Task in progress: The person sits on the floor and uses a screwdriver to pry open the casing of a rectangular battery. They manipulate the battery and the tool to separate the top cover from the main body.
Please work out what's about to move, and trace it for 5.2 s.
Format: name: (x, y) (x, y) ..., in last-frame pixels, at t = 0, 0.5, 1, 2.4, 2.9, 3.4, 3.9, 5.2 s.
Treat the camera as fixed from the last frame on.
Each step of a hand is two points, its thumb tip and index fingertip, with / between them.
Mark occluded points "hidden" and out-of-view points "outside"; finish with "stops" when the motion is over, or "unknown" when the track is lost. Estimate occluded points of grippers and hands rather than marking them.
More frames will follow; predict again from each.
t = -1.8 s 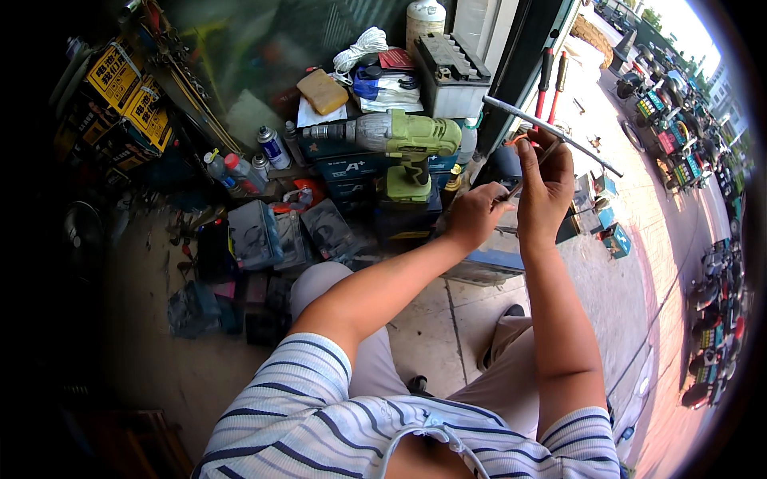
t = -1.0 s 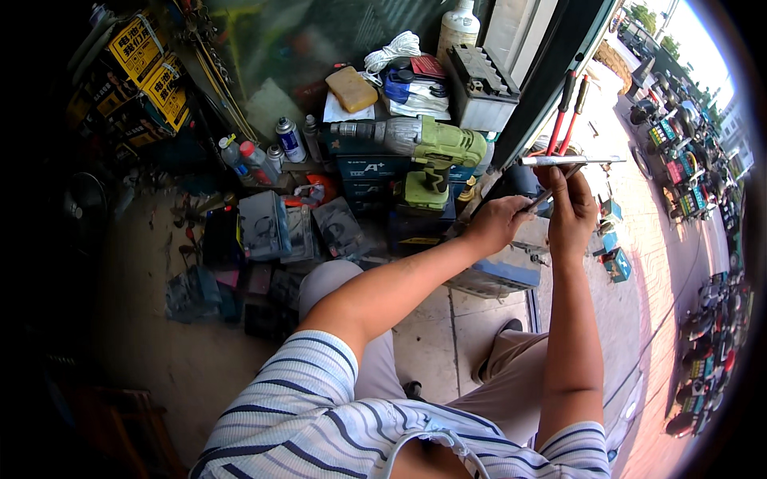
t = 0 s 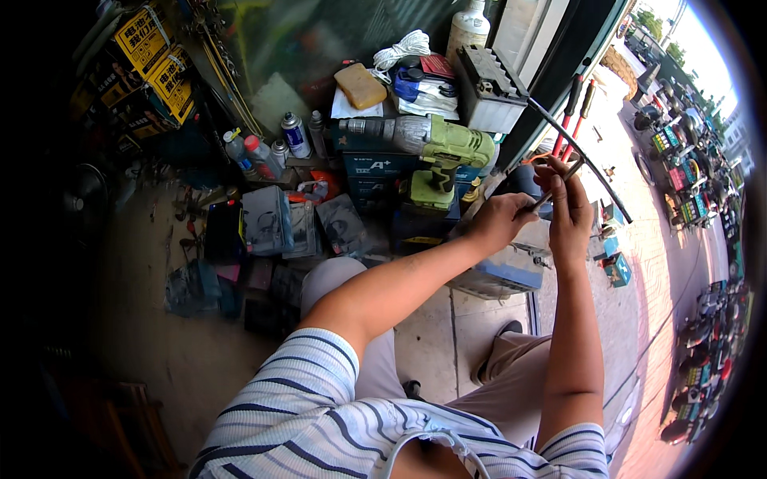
left hand: (536, 217)/(531, 211) (540, 219)/(530, 211) (540, 214)/(536, 208) (543, 219)/(534, 212) (547, 211)/(545, 204) (545, 215)/(532, 211) (543, 208)/(545, 199) (537, 206)/(531, 198)
right hand: (555, 179)/(552, 160) (551, 180)/(562, 181) (559, 181)/(556, 162) (554, 182)/(560, 177) (558, 185)/(555, 163) (573, 171)/(579, 158) (599, 166)/(591, 154) (582, 162)/(584, 153)

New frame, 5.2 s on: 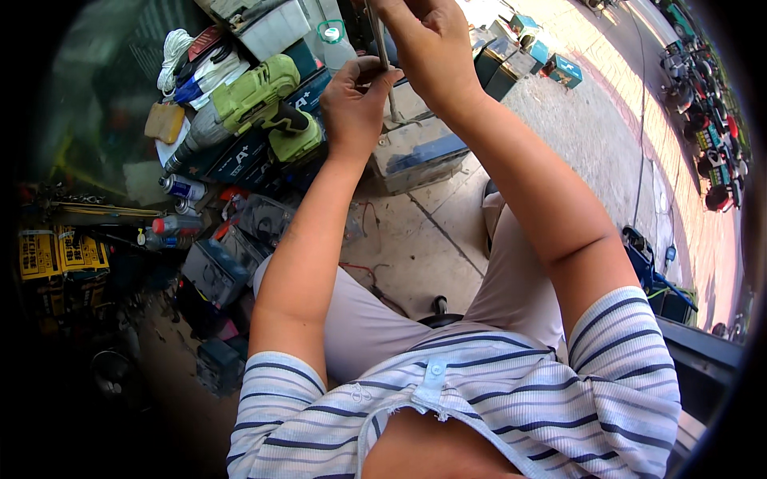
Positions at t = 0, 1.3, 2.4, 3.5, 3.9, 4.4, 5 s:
metal T-handle socket wrench: (380, 42) (358, 67) (399, 47) (436, 49) (421, 43) (443, 41) (493, 37)
left hand: (394, 71)/(384, 69) (383, 74)/(365, 69) (394, 95)/(393, 89) (390, 114)/(386, 100) (407, 135)/(407, 121) (408, 122)/(404, 117) (439, 120)/(429, 103)
right hand: outside (340, 56)/(349, 36) (383, 47)/(397, 52) outside/(468, 7) outside/(455, 9) outside/(463, 9) (514, 1)/(507, 18)

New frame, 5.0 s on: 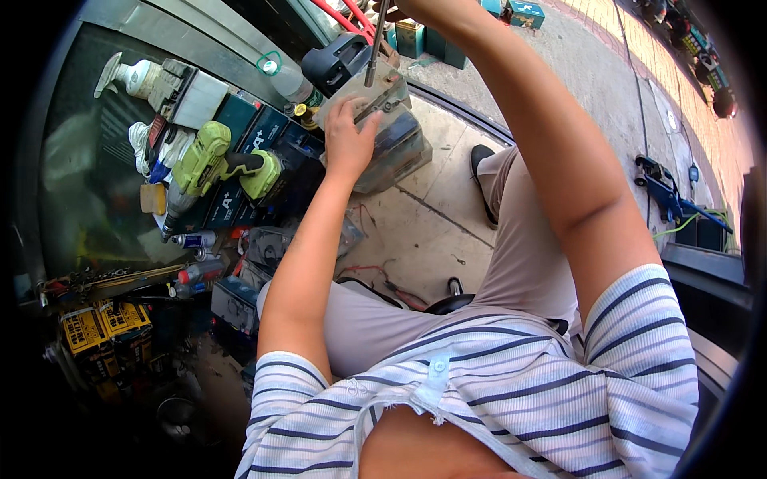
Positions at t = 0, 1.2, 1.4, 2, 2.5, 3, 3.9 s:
metal T-handle socket wrench: (382, 18) (412, 31) (397, 37) (398, 41) (396, 45) (382, 47) (352, 37)
left hand: (380, 114)/(366, 101) (398, 105)/(351, 79) (395, 128)/(355, 95) (371, 166)/(354, 130) unknown
right hand: outside outside/(411, 3) outside/(390, 12) (386, 15)/(391, 23) (381, 21)/(388, 28) (360, 36)/(372, 35) (341, 54)/(349, 55)

